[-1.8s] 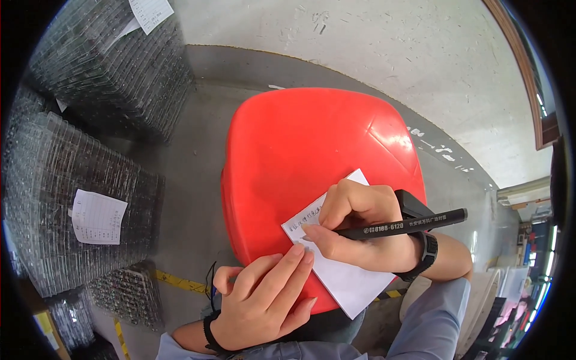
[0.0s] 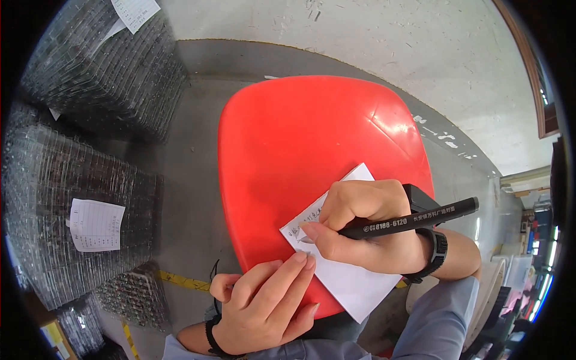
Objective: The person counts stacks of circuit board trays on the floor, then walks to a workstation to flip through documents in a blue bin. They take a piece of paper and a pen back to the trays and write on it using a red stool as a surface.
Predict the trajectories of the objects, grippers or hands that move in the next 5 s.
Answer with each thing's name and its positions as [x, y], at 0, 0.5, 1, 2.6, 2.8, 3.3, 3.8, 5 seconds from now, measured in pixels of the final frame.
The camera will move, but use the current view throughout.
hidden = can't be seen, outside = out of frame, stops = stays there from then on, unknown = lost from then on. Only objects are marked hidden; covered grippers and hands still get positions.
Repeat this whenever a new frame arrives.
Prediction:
black marker pen: [396, 224] [394, 226] hidden [400, 219] [399, 219] [405, 219] [431, 209] [385, 158]
red plastic stool: [322, 169] [322, 169] [322, 169] [322, 169] [322, 169] [322, 169] [322, 169] [315, 121]

